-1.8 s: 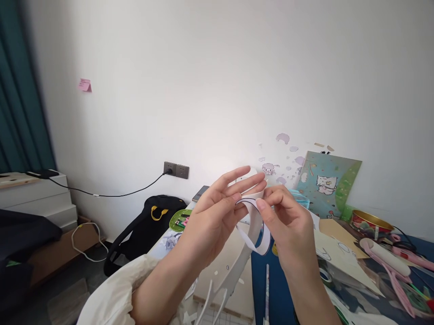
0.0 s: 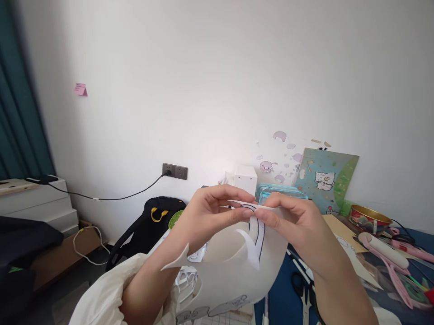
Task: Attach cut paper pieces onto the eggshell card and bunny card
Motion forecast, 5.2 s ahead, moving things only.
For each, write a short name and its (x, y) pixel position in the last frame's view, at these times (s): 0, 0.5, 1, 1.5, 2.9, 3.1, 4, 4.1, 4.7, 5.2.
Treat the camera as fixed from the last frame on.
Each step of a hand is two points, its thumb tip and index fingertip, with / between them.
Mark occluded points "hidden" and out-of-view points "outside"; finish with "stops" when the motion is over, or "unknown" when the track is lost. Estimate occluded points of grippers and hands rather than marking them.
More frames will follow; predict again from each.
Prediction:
white paper sheet with crescent and cartoon drawings: (237, 266) (239, 267) (237, 249) (234, 244) (243, 251) (242, 251) (240, 246) (240, 246) (240, 247) (227, 254)
left hand: (256, 212)/(256, 204) (255, 212)/(255, 206) (250, 204)/(247, 197) (246, 204)/(247, 198) (251, 207)/(251, 200) (251, 205)/(251, 200) (243, 195)/(245, 195) (242, 195)/(246, 195) (242, 192)/(247, 194) (245, 197)/(238, 187)
right hand: (258, 207)/(262, 222) (263, 205)/(264, 198) (251, 203)/(252, 204) (252, 204)/(258, 213) (253, 200)/(259, 213) (252, 200)/(259, 212) (251, 200)/(259, 215) (252, 199)/(259, 214) (253, 199)/(260, 214) (250, 203)/(251, 213)

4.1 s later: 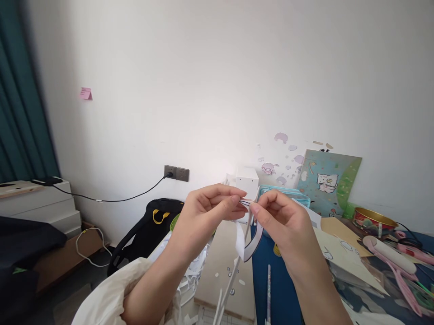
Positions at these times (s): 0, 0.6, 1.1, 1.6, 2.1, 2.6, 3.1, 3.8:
white paper sheet with crescent and cartoon drawings: (241, 249) (240, 251) (227, 257) (255, 256) (284, 265) (284, 262) (254, 187) (251, 199)
left hand: (243, 198)/(246, 198) (243, 195)/(247, 196) (245, 200)/(238, 190) (247, 199)/(241, 196) (256, 229)/(257, 215) (251, 226)/(267, 206) (246, 198)/(244, 189) (240, 190)/(226, 175)
right hand: (253, 202)/(260, 217) (253, 202)/(261, 217) (251, 206)/(252, 216) (268, 205)/(262, 204) (263, 210)/(266, 221) (257, 208)/(256, 199) (251, 203)/(253, 213) (265, 192)/(265, 195)

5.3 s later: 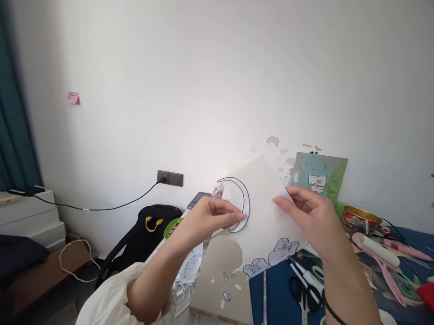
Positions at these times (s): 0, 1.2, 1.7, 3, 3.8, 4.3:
white paper sheet with crescent and cartoon drawings: (260, 217) (258, 232) (255, 232) (269, 256) (244, 177) (242, 175)
left hand: (246, 216)/(244, 223) (246, 216)/(237, 222) (235, 194)/(234, 212) (235, 220)/(242, 207) (236, 199)/(230, 191) (232, 196)/(230, 191)
right hand: (274, 196)/(275, 202) (268, 201)/(270, 207) (268, 202)/(267, 208) (266, 217)/(266, 224) (251, 195)/(255, 205) (249, 207)/(253, 220)

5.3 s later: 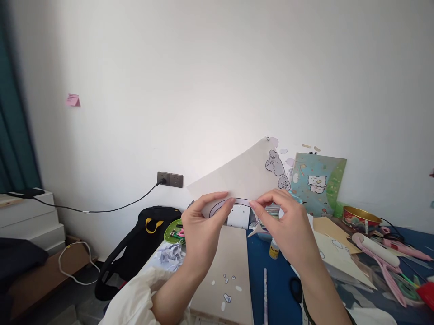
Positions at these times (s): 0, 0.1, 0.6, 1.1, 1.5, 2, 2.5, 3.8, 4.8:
white paper sheet with crescent and cartoon drawings: (243, 176) (243, 176) (246, 177) (238, 187) (249, 185) (247, 185) (245, 182) (231, 180) (242, 189)
left hand: (235, 200)/(228, 196) (235, 199)/(229, 195) (241, 205)/(246, 185) (238, 203)/(239, 184) (245, 204)/(248, 187) (244, 204)/(240, 193) (232, 197)/(222, 187) (239, 197)/(236, 197) (252, 206)/(246, 203)
right hand: (254, 202)/(260, 215) (255, 201)/(260, 215) (257, 197)/(259, 197) (256, 207)/(254, 213) (270, 200)/(269, 203) (261, 204)/(261, 205) (271, 194)/(276, 216) (242, 221)/(245, 221) (287, 181)/(280, 196)

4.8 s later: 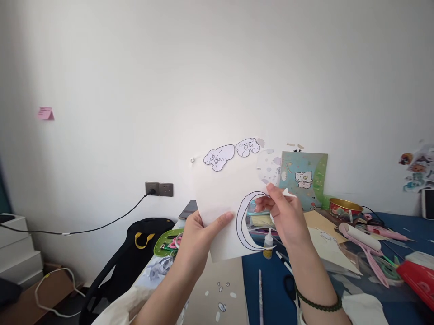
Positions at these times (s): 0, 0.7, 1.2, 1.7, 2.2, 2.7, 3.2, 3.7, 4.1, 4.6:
white paper sheet with crescent and cartoon drawings: (226, 194) (222, 188) (222, 192) (223, 195) (223, 199) (205, 188) (200, 184) (201, 185) (204, 190) (231, 203)
left hand: (236, 210)/(231, 207) (231, 207)/(228, 201) (232, 208)/(229, 202) (232, 210)/(230, 203) (236, 212)/(230, 206) (215, 198)/(210, 190) (215, 201)/(213, 199) (218, 204)/(216, 196) (220, 206)/(216, 196) (184, 187)/(179, 176)
right hand: (268, 182)/(263, 197) (259, 185)/(251, 196) (238, 200)/(242, 210) (240, 203)/(243, 214) (237, 204)/(250, 223) (250, 197)/(242, 208) (238, 205)/(240, 210) (227, 207)/(229, 208) (229, 204)/(233, 204) (258, 200)/(259, 200)

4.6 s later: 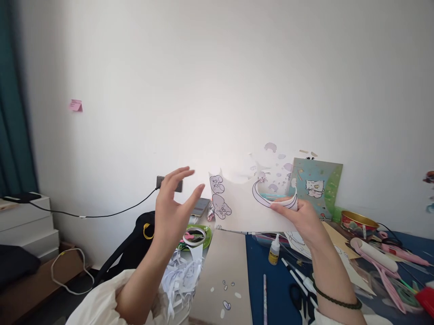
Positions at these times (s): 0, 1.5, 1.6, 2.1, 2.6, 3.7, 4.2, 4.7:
white paper sheet with crescent and cartoon drawings: (243, 204) (240, 242) (238, 242) (236, 246) (236, 239) (241, 234) (239, 228) (243, 215)
left hand: (203, 184)/(198, 173) (232, 209)/(232, 215) (231, 210)/(230, 217) (233, 211)/(230, 207) (229, 205)/(229, 201) (231, 212)/(231, 216) (229, 205)/(230, 210) (233, 206)/(239, 209)
right hand: (271, 203)/(271, 204) (263, 202)/(261, 208) (265, 199)/(266, 197) (236, 212)/(234, 215) (238, 216)/(243, 193) (276, 194)/(279, 196) (270, 193)/(264, 207) (271, 192)/(256, 202)

